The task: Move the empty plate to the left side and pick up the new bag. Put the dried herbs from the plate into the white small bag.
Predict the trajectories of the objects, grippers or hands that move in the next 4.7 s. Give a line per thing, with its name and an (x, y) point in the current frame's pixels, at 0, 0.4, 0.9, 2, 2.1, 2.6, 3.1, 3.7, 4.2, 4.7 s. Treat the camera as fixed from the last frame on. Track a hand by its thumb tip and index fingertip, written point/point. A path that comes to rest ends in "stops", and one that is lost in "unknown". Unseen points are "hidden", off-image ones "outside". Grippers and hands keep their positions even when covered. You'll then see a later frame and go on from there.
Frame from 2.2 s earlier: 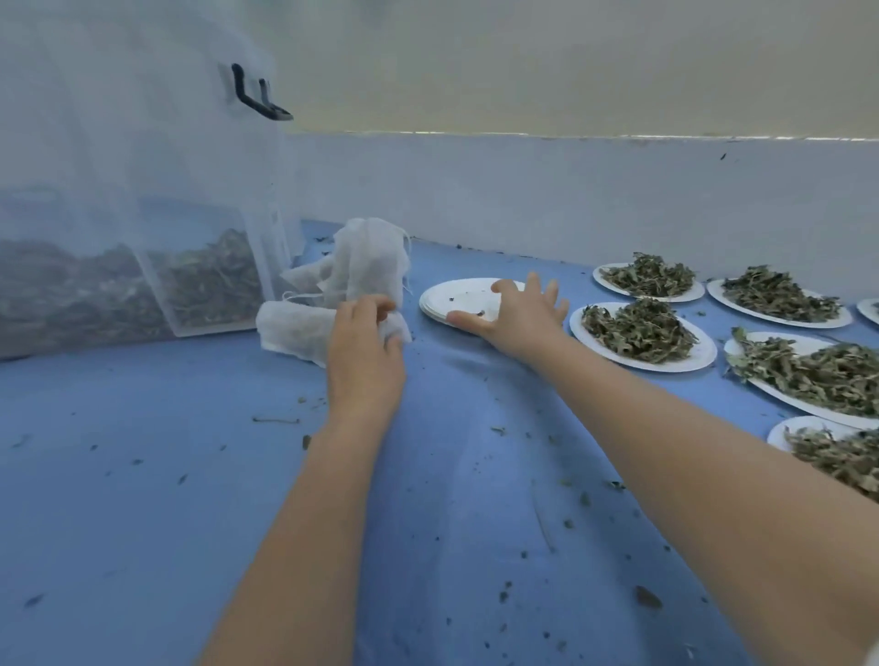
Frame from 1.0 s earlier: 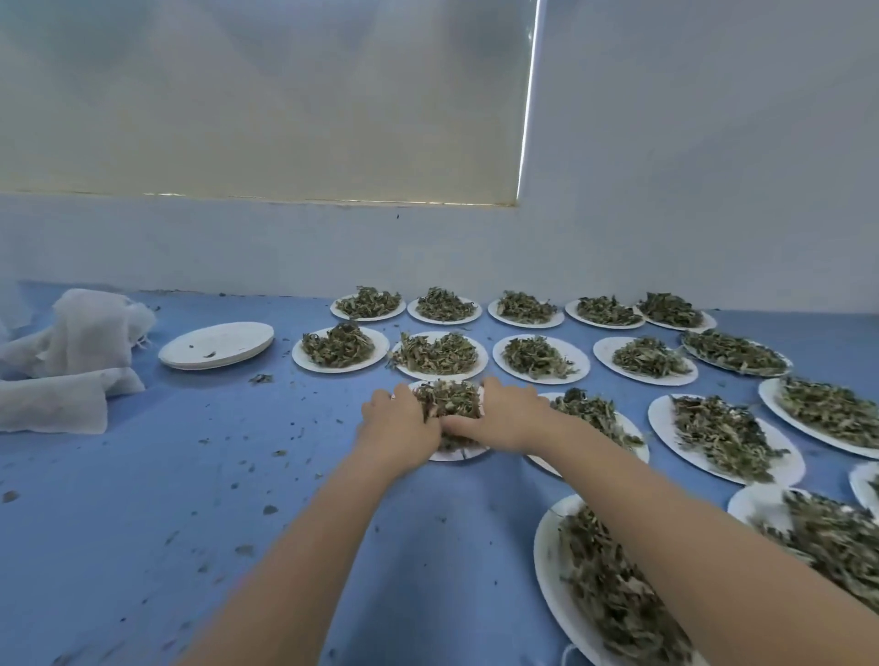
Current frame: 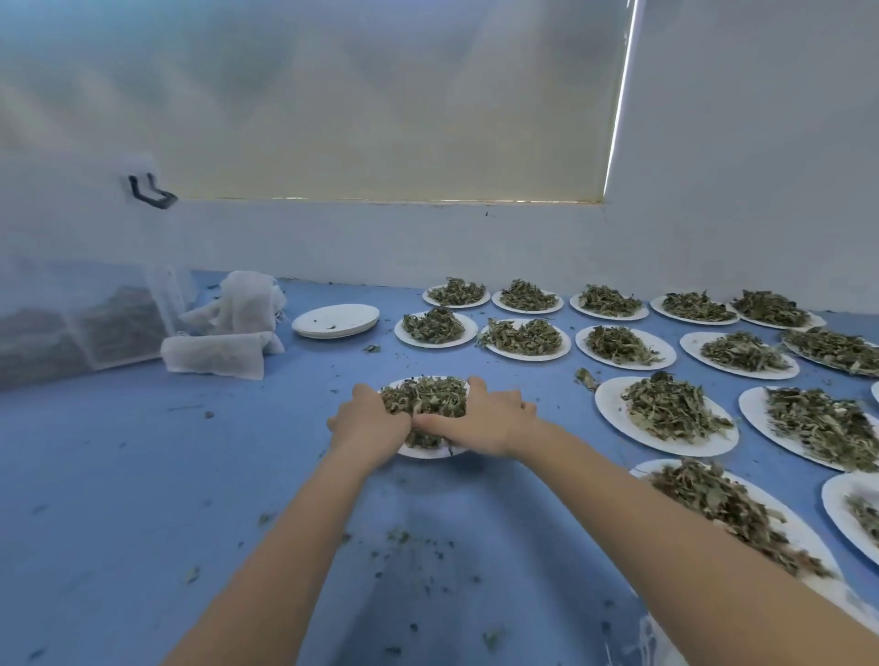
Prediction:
white paper plate for herbs: (427, 417) (422, 437) stops
small white drawstring bag: (680, 648) (680, 648) (680, 648) (636, 563) (610, 534) (524, 437) (466, 359) (380, 379) (315, 425) (329, 434)
pile of dried herbs: (427, 405) (423, 424) (417, 446) (417, 446) (417, 446) (417, 446) (417, 446) (417, 446) (417, 446) (409, 426)
left hand: (397, 412)/(366, 393) (397, 430)/(372, 405) (584, 536)/(570, 483) (712, 508)/(701, 522) (662, 456)/(637, 477) (555, 351)/(557, 360) (526, 311)/(545, 313) (431, 422)/(430, 340) (361, 414)/(357, 370) (381, 424)/(374, 375)
right hand: (411, 418)/(467, 382) (412, 442)/(465, 385) (600, 539)/(579, 470) (714, 586)/(787, 552) (678, 540)/(772, 513) (535, 429)/(563, 390) (502, 348)/(550, 380) (421, 342)/(392, 356) (417, 428)/(424, 398) (435, 409)/(433, 401)

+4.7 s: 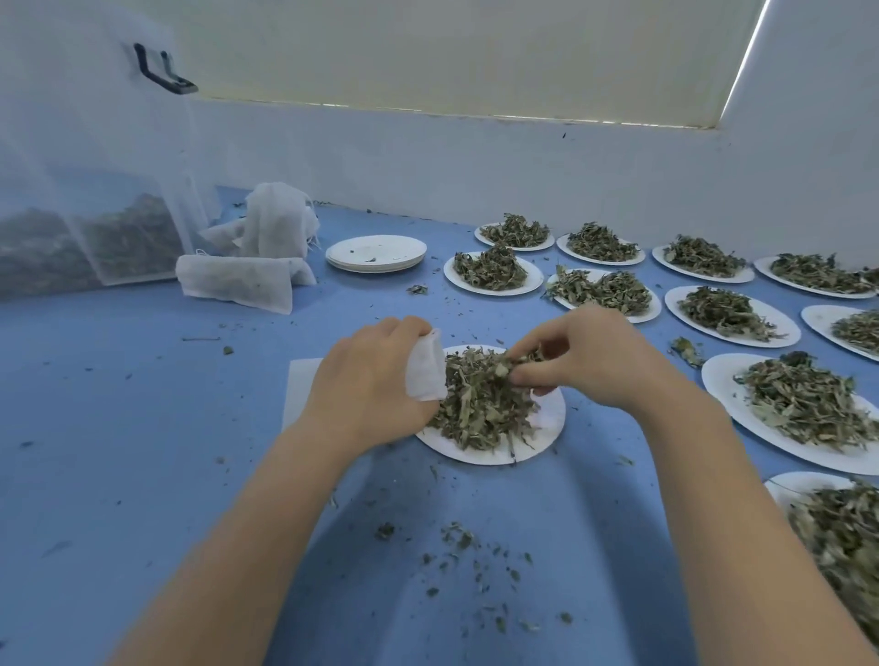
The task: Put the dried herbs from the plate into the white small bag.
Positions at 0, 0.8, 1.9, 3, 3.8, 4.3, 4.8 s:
small white drawstring bag: (365, 384) (385, 378) (385, 377) (379, 386) (372, 389) (391, 388) (401, 391)
pile of dried herbs: (481, 397) (478, 405) (476, 404) (462, 424) (466, 409) (473, 415) (481, 426)
left hand: (435, 385)/(430, 323) (447, 376)/(437, 333) (451, 371)/(434, 323) (449, 382)/(420, 341) (405, 409)/(405, 346) (427, 407)/(428, 342) (438, 404)/(431, 345)
right hand: (508, 374)/(505, 363) (444, 366)/(438, 331) (463, 337)/(451, 323) (425, 359)/(397, 365) (476, 387)/(475, 375) (472, 354)/(470, 349) (462, 370)/(435, 356)

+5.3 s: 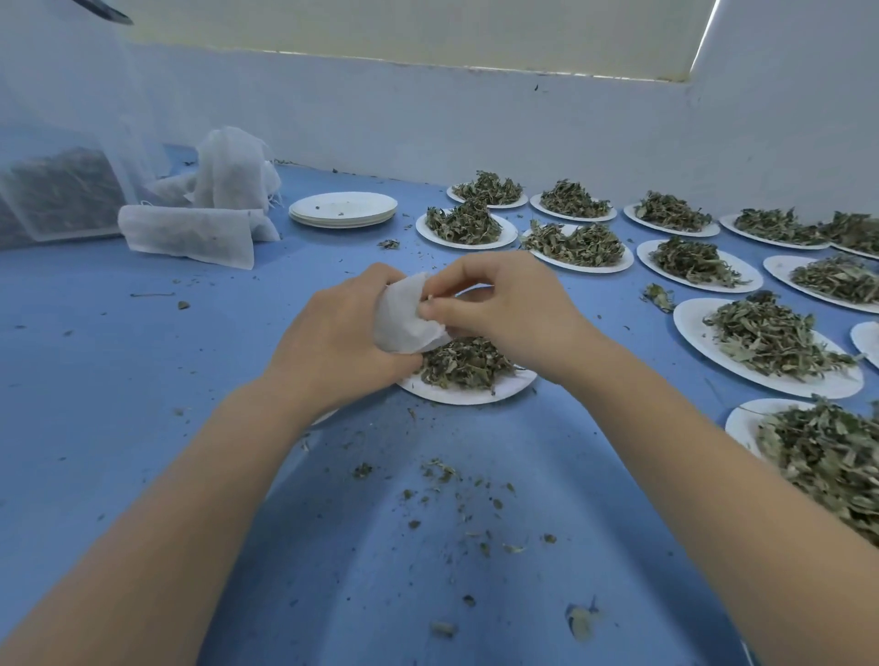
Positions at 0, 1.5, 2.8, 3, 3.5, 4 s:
small white drawstring bag: (375, 336) (354, 339) (375, 344) (381, 349) (345, 340) (332, 338)
pile of dried herbs: (463, 357) (445, 344) (450, 351) (448, 365) (432, 342) (431, 344)
left hand: (426, 349)/(412, 290) (394, 351)/(386, 283) (436, 346)/(425, 301) (438, 361)/(428, 294) (387, 342)/(369, 291) (379, 335)/(364, 300)
right hand: (417, 308)/(420, 300) (450, 381)/(452, 343) (425, 319)/(398, 307) (434, 341)/(402, 350) (419, 366)/(410, 331) (434, 355)/(417, 338)

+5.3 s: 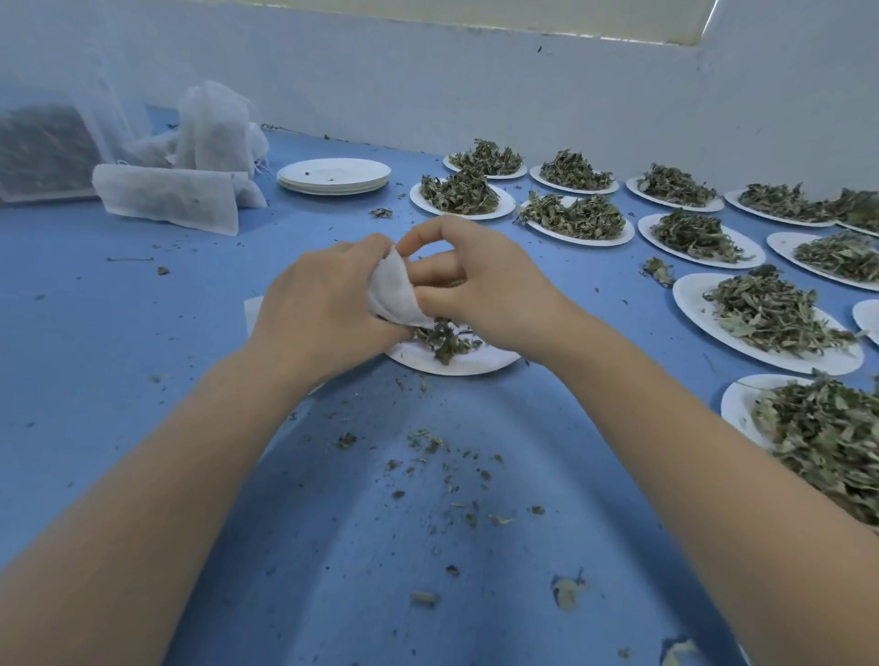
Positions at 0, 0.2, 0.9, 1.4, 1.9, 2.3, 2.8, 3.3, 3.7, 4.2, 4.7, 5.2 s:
pile of dried herbs: (445, 335) (452, 326) (453, 312) (438, 308) (433, 300) (447, 294) (443, 281) (453, 339) (455, 336) (444, 306) (442, 310) (453, 335)
left hand: (420, 319)/(390, 281) (415, 319)/(396, 273) (410, 315)/(399, 254) (403, 305)/(384, 250) (399, 310)/(383, 253) (394, 312)/(378, 250) (407, 324)/(399, 262) (411, 333)/(410, 270) (416, 318)/(402, 260) (408, 310)/(391, 260) (415, 311)/(398, 251) (417, 315)/(406, 239)
right hand: (412, 296)/(397, 258) (420, 283)/(407, 245) (453, 301)/(477, 293) (412, 333)/(431, 299) (433, 325)/(436, 310) (450, 286)/(444, 274) (424, 290)/(397, 270) (417, 309)/(396, 302) (420, 292)/(407, 276) (434, 265)/(421, 243) (432, 265)/(419, 253) (414, 293)/(388, 245)

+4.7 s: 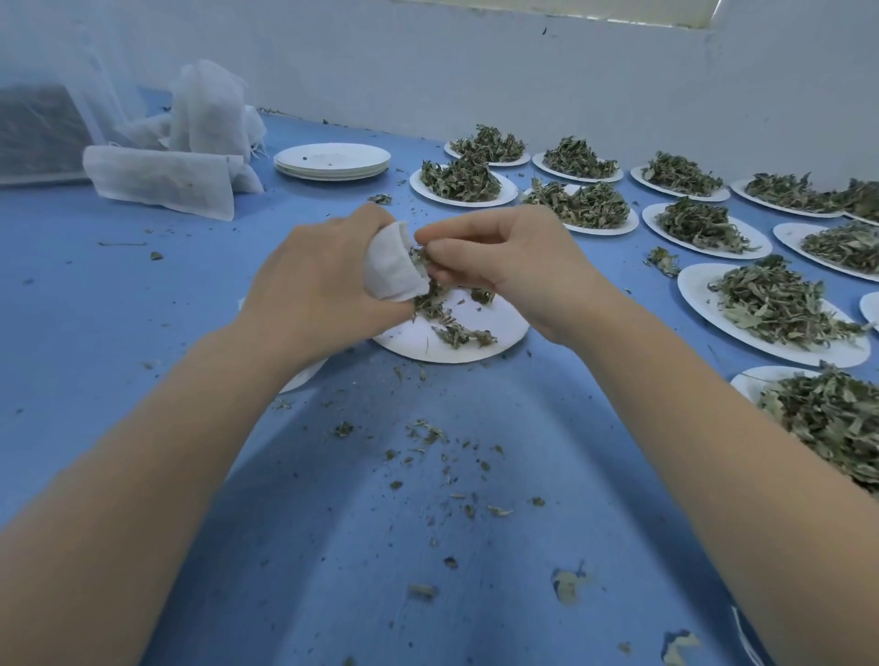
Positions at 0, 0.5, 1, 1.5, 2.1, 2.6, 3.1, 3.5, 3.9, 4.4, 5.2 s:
small white drawstring bag: (353, 294) (363, 287) (338, 285) (332, 283) (334, 285) (335, 289) (334, 289) (333, 289) (336, 294) (355, 291) (365, 294)
pile of dried herbs: (442, 298) (453, 323) (443, 294) (437, 299) (432, 296) (438, 300) (429, 294) (423, 291) (443, 278) (434, 299) (433, 311)
left hand: (414, 298)/(397, 237) (417, 302)/(405, 224) (373, 298)/(370, 243) (363, 291)/(360, 236) (365, 293)/(360, 238) (368, 298)/(363, 241) (369, 297)/(362, 240) (368, 296)/(358, 241) (376, 305)/(368, 255) (406, 305)/(395, 261) (420, 306)/(405, 248)
right hand: (433, 251)/(419, 238) (414, 279)/(386, 229) (484, 267)/(452, 267) (487, 270)/(444, 258) (429, 332)/(428, 306) (451, 375)/(418, 309) (437, 317)/(425, 303) (429, 330)/(420, 323) (449, 261)/(440, 265) (421, 256)/(401, 237) (416, 263)/(389, 240)

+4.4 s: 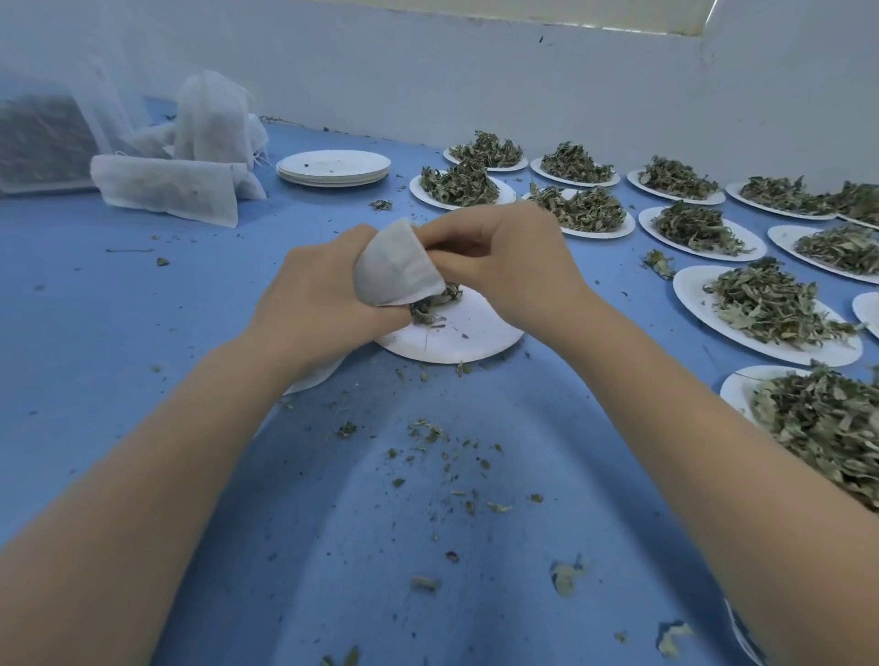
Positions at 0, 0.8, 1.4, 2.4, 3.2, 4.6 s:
small white drawstring bag: (357, 295) (367, 298) (351, 287) (324, 282) (373, 296) (321, 281)
pile of dried herbs: (434, 302) (433, 314) (424, 301) (422, 305) (455, 252) (408, 307)
left hand: (407, 309)/(396, 266) (421, 309)/(406, 253) (381, 305)/(382, 243) (349, 290)/(340, 244) (417, 313)/(396, 258) (355, 280)/(347, 216)
right hand: (421, 261)/(401, 242) (416, 267)/(391, 246) (413, 250)/(386, 232) (444, 305)/(442, 285) (440, 264)/(431, 272) (413, 226)/(397, 222)

